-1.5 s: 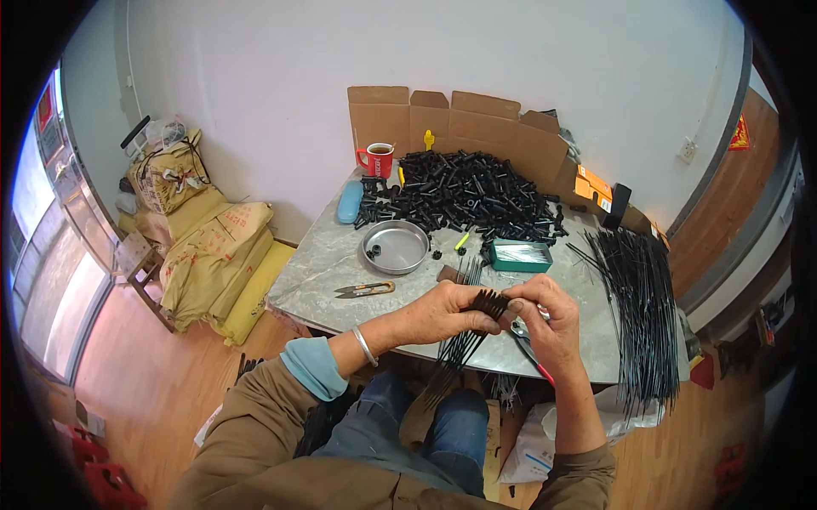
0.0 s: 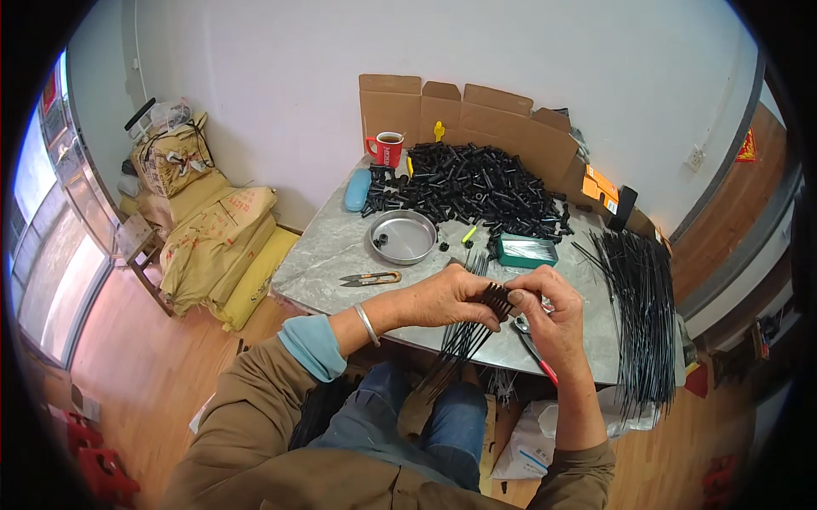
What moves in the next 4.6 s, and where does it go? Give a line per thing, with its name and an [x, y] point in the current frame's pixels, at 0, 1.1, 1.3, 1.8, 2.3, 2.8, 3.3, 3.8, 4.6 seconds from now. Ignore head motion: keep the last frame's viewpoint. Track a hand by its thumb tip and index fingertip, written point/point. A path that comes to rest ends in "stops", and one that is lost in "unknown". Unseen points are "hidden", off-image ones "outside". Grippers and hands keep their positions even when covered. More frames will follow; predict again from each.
brown rectangular block: [458, 266] [458, 266] [458, 266] [483, 280] [478, 273] stops
left hand: [495, 327]/[505, 311] [470, 362]/[487, 306] [467, 368]/[482, 311] [464, 378]/[477, 324] [461, 381]/[472, 327] stops
right hand: [515, 293]/[514, 288] [509, 273]/[511, 275] [509, 277]/[512, 278] [503, 289]/[499, 274] [532, 250]/[533, 245] [528, 252]/[530, 249] [498, 271]/[499, 269] [492, 272]/[490, 271] [491, 271]/[489, 271]

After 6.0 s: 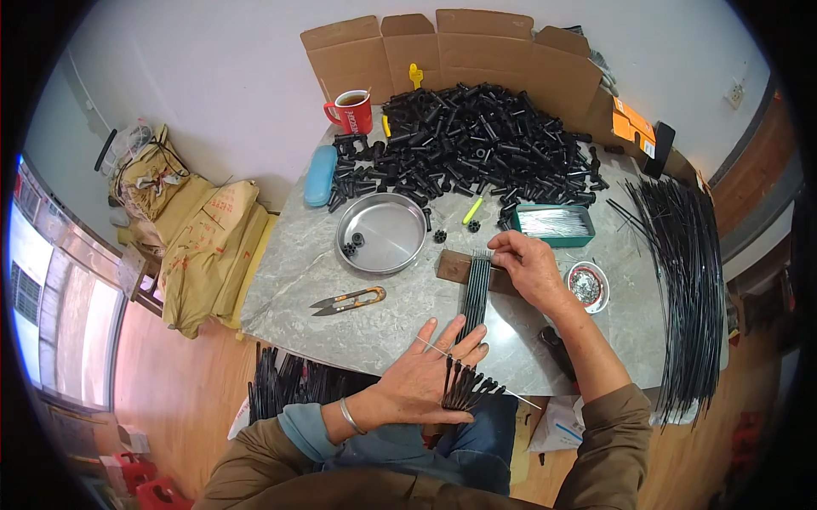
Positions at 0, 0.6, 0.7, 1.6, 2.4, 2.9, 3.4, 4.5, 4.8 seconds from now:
right hand: [500, 257]/[496, 247] [510, 252]/[509, 250] [539, 221]/[539, 219] [518, 265]/[513, 261] [512, 262]/[506, 259] [506, 258]/[506, 254] [504, 255]/[505, 253] [512, 249]/[510, 238] [480, 330]/[460, 309]

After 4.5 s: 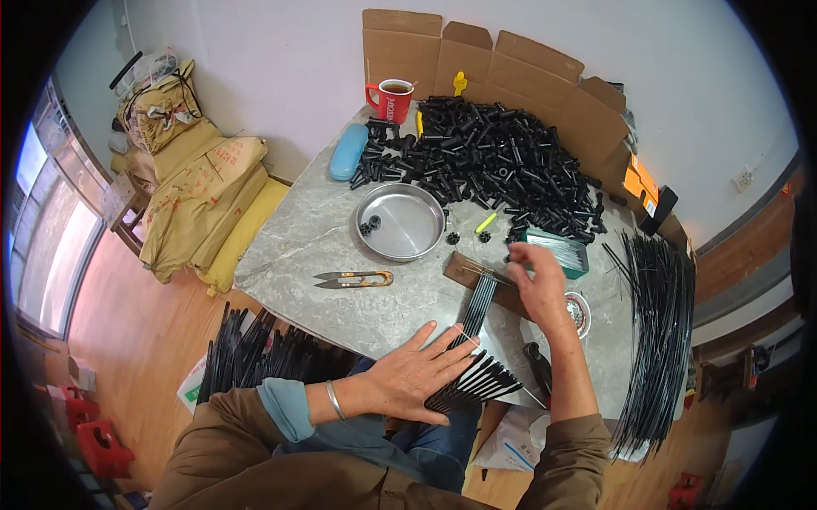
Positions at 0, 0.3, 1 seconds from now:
bundle of black umbrella ribs: [462, 352] [463, 359] [395, 391]
left hand: [448, 419]/[471, 360] [447, 417]/[471, 357] [360, 438]/[358, 410]
right hand: [515, 267]/[515, 256] [471, 335]/[457, 311] [424, 440]/[419, 437]

